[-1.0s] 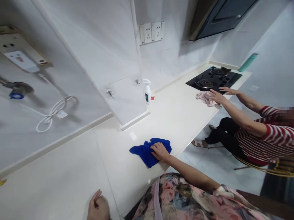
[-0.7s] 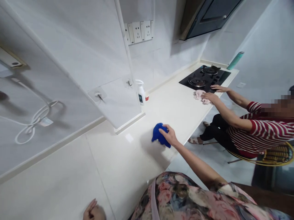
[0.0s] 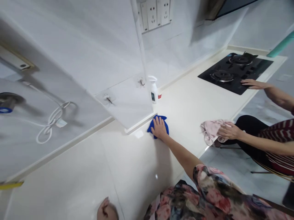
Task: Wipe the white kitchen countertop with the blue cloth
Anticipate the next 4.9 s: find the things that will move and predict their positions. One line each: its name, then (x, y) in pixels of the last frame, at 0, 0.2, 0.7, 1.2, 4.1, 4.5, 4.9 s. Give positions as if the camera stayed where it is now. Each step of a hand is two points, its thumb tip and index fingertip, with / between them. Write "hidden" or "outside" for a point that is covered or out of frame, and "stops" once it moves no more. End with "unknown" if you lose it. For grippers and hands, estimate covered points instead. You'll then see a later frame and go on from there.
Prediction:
blue cloth: (158, 126) (144, 141) (171, 160) (189, 136) (222, 106) (213, 122) (190, 140)
right hand: (153, 127)/(155, 119) (137, 147)/(136, 136) (166, 168)/(159, 156) (183, 138)/(179, 127) (220, 104)/(223, 99) (210, 121)/(212, 114) (186, 139)/(186, 130)

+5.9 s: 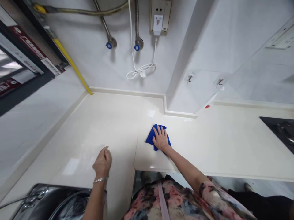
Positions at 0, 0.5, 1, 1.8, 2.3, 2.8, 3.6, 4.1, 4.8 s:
blue cloth: (158, 137) (154, 119) (156, 106) (127, 104) (110, 103) (91, 110) (59, 161) (56, 174) (94, 166)
left hand: (107, 151)/(107, 147) (101, 151)/(101, 149) (103, 152)/(100, 151) (104, 152)/(102, 150) unknown
right hand: (154, 137)/(154, 128) (150, 119)/(152, 112) (153, 103)/(157, 99) (123, 103)/(127, 97) (105, 103)/(107, 97) (85, 112)/(86, 105) (53, 172)/(40, 168) (52, 184)/(36, 193) (97, 179)/(85, 181)

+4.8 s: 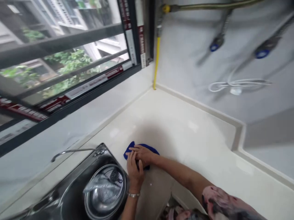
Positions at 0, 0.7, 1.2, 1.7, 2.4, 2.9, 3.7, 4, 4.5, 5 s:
blue cloth: (139, 155) (178, 173) (219, 170) (222, 163) (222, 128) (220, 131) (172, 175) (136, 159) (118, 129) (148, 110)
left hand: (140, 161)/(137, 153) (178, 181)/(180, 168) (221, 178)/(225, 169) (238, 178)/(237, 164) (234, 132)/(232, 126) (232, 137)/(232, 131) (182, 186)/(184, 171) (145, 157)/(140, 148) (126, 123)/(119, 120) (155, 108)/(149, 104)
right hand: (137, 166)/(129, 160) (166, 180)/(164, 169) (206, 169)/(205, 157) (251, 213)/(243, 199) outside outside/(249, 219) outside outside outside outside

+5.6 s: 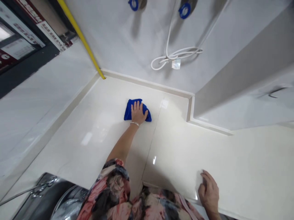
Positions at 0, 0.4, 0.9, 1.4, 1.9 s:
blue cloth: (137, 111) (158, 139) (171, 155) (173, 121) (173, 101)
left hand: (147, 111)/(141, 103) (170, 145)/(166, 132) (183, 165)/(184, 150) (182, 124)/(182, 116) (181, 103)/(180, 97)

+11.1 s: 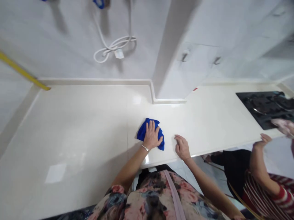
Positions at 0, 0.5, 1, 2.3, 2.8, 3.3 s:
blue cloth: (151, 133) (166, 137) (169, 142) (166, 114) (179, 137) (192, 138)
left hand: (162, 137)/(159, 127) (160, 136)/(162, 129) (136, 128)/(133, 120) (135, 128)/(132, 121) (137, 128)/(133, 121) (120, 129)/(113, 123)
right hand: (178, 145)/(174, 139) (174, 137)/(174, 128) (163, 143)/(163, 133) (162, 113)/(166, 105) (175, 141)/(172, 132) (187, 139)/(189, 129)

